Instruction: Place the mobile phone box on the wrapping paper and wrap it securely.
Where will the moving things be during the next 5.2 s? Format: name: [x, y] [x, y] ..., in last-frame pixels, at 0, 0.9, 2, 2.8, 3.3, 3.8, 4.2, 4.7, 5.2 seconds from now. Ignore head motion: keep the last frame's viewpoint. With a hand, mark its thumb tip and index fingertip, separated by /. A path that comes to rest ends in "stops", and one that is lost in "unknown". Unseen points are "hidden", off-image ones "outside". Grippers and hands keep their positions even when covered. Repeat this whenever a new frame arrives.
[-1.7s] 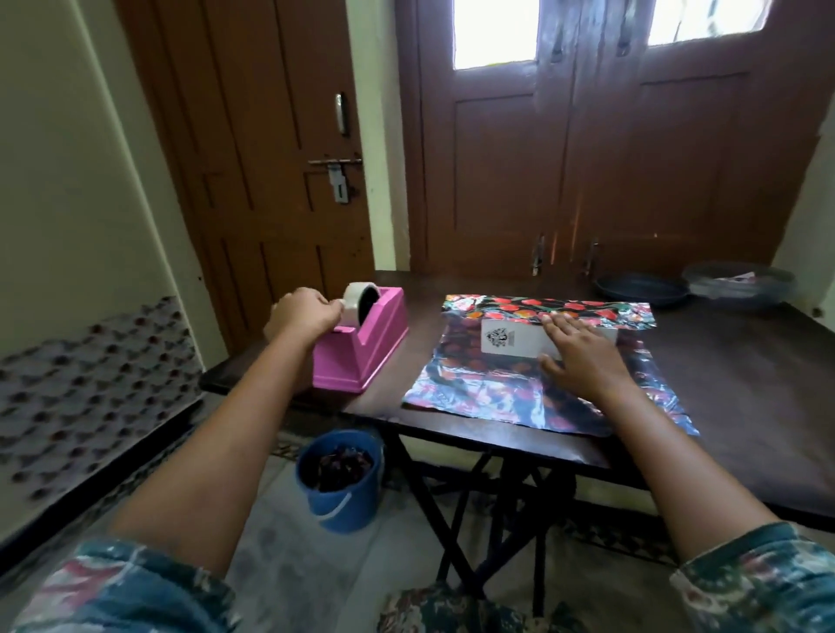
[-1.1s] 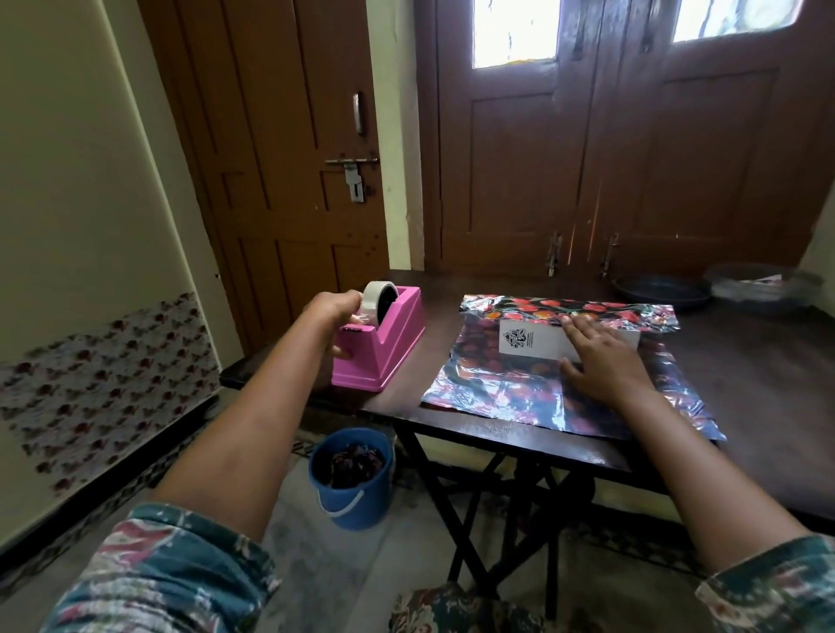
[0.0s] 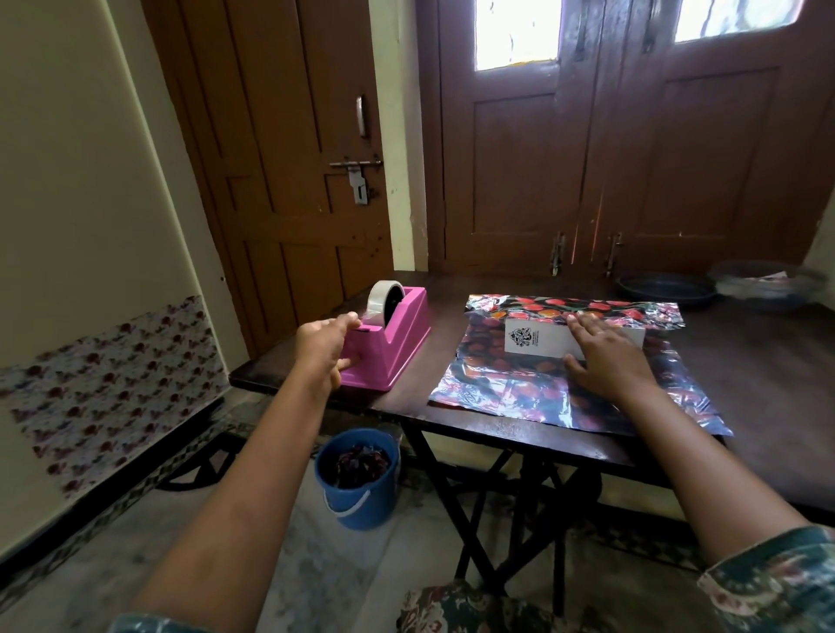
clear tape strip: [359, 324] [339, 372] [559, 325] [546, 330] [559, 322] [558, 323] hidden hidden hidden
left hand: [359, 318]/[356, 320] [335, 371]/[337, 377] [558, 319]/[567, 333] [545, 334]/[522, 337] [557, 323]/[560, 315] [555, 329]/[546, 318] [514, 313]/[514, 305] [518, 309]/[507, 311] [514, 312]/[511, 312]
right hand: [563, 349]/[571, 307] [566, 352]/[571, 309] [559, 358]/[575, 309] [565, 358]/[573, 309] [567, 358]/[573, 308] [567, 357]/[572, 310] [566, 358]/[570, 309] [563, 310]/[560, 302] [520, 350]/[523, 305]

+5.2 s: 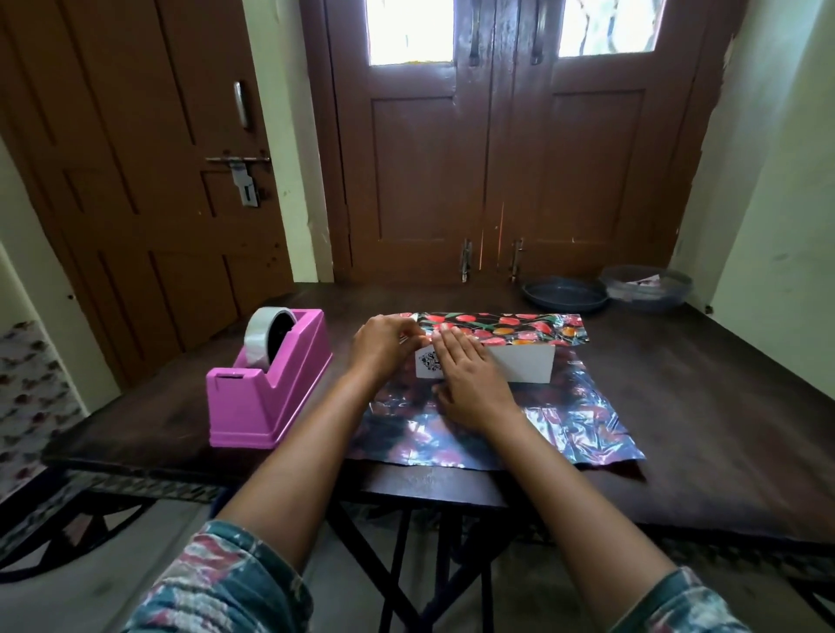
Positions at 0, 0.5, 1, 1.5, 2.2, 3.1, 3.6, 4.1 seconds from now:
clear tape strip: hidden hidden hidden [242, 358] [228, 367] [203, 407] [406, 334] [426, 341]
left hand: [425, 334]/[422, 333] [338, 315]/[348, 312] [243, 345]/[235, 370] [241, 331]/[245, 357] [219, 372]/[218, 376] [186, 407]/[189, 414] [405, 329]/[403, 345] [430, 333]/[430, 355]

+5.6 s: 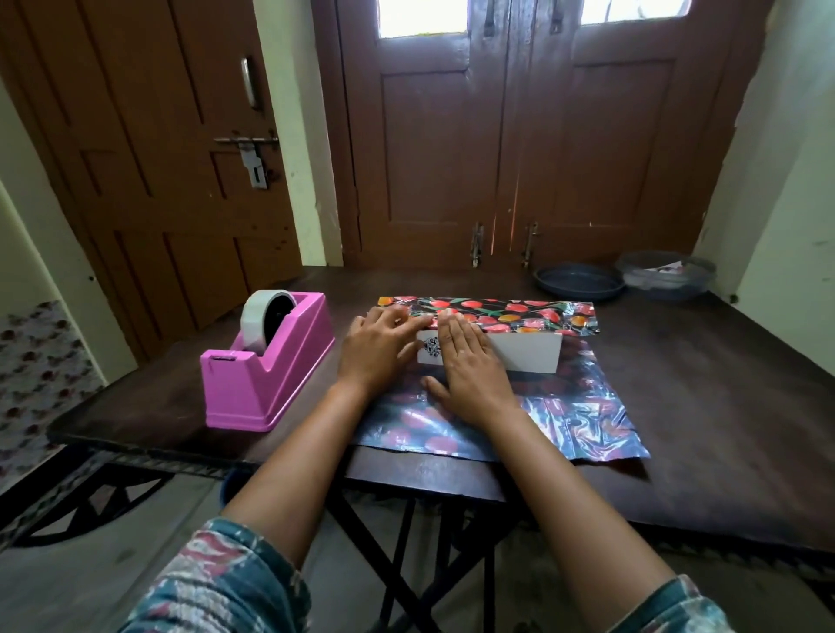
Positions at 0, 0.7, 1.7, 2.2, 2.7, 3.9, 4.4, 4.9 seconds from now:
left hand: [417, 343]/[424, 319] [429, 328]/[425, 330] [425, 316]/[426, 323] [420, 316]/[422, 320] [350, 328]/[355, 321] [203, 305]/[232, 330] [223, 374]/[216, 382] [218, 371]/[213, 390]
right hand: [421, 368]/[442, 307] [435, 345]/[443, 303] [518, 372]/[532, 314] [517, 372]/[530, 314] [514, 372]/[528, 313] [522, 376]/[531, 319] stops

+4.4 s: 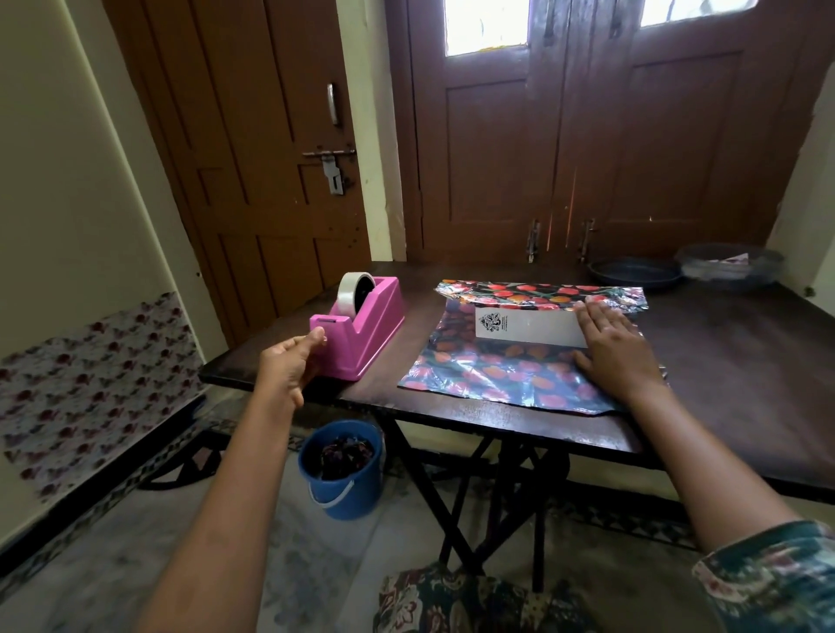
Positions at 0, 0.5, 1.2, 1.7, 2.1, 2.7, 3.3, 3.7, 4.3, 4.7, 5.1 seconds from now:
white mobile phone box: [541, 326] [541, 326] [541, 326] [541, 326] [541, 326] [541, 326] [541, 326] [541, 326] [541, 326] [541, 326] [544, 296]
clear tape strip: [325, 328] [320, 331] [299, 351] [525, 301] [571, 309] [575, 315] [577, 307] [580, 309] [580, 309] hidden hidden
left hand: [326, 332]/[321, 338] [323, 329]/[321, 341] [292, 342]/[294, 355] [523, 291]/[529, 308] [568, 297]/[572, 321] [578, 301]/[560, 333] [565, 307]/[569, 308] [570, 322]/[582, 304] [560, 310]/[563, 298] [516, 283]/[514, 266] [519, 290]/[511, 287]
right hand: [572, 351]/[580, 301] [570, 347]/[580, 298] [566, 347]/[578, 297] [571, 347]/[588, 294] [577, 352]/[592, 306] [587, 340]/[590, 297] [577, 343]/[601, 288] [576, 347]/[609, 283] [577, 349]/[606, 285] [573, 346]/[582, 299] [563, 321]/[581, 308]

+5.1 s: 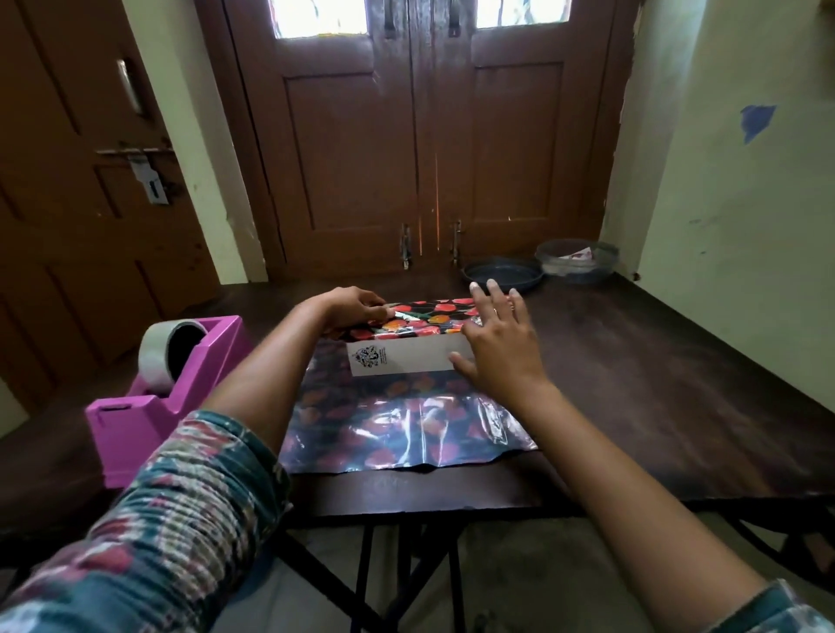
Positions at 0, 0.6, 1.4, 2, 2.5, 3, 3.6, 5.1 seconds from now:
white mobile phone box: [415, 354] [419, 375] [413, 408] hidden hidden hidden hidden hidden
tulip-print wrapping paper: [408, 392] [419, 396] [432, 395] [436, 397] [412, 379] [414, 383] [415, 388] [415, 408]
left hand: [394, 313]/[386, 308] [425, 335]/[421, 304] [424, 341]/[424, 313] [419, 328]/[415, 330] [386, 329]/[393, 336] [405, 342]/[393, 349] [359, 345]/[355, 324] [362, 411]/[360, 372]
right hand: [446, 349]/[462, 329] [384, 444]/[387, 394] [428, 404]/[451, 366] [455, 373]/[447, 357] [417, 336]/[420, 353] [429, 341]/[434, 342] [432, 339]/[444, 323] [468, 404]/[467, 344]

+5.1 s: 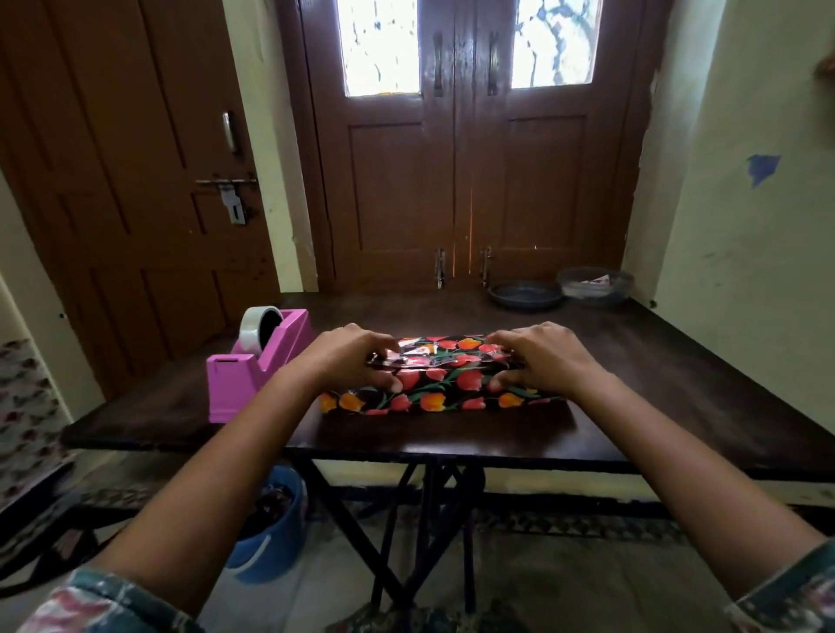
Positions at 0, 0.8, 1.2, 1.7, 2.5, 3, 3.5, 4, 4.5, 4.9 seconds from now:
tulip-print wrapping paper: [441, 375] [435, 353] stops
clear tape strip: hidden hidden hidden hidden hidden [231, 353] [223, 373] [337, 334] [421, 340] [428, 348]
left hand: [400, 378]/[400, 352] [394, 343]/[398, 337] [388, 348]/[394, 335] [243, 315]/[229, 330] [217, 317]/[238, 331] [220, 356]/[218, 361] [224, 374]/[226, 389] [334, 328]/[338, 347] [417, 335]/[420, 348] [423, 343]/[429, 357]
right hand: [483, 380]/[485, 336] [437, 359]/[434, 317] [462, 386]/[442, 353] [461, 379]/[444, 349] [454, 380]/[444, 346] [453, 379]/[443, 346] [451, 378]/[442, 347] [436, 368]/[441, 321] [441, 378]/[441, 341] [441, 376]/[441, 340]

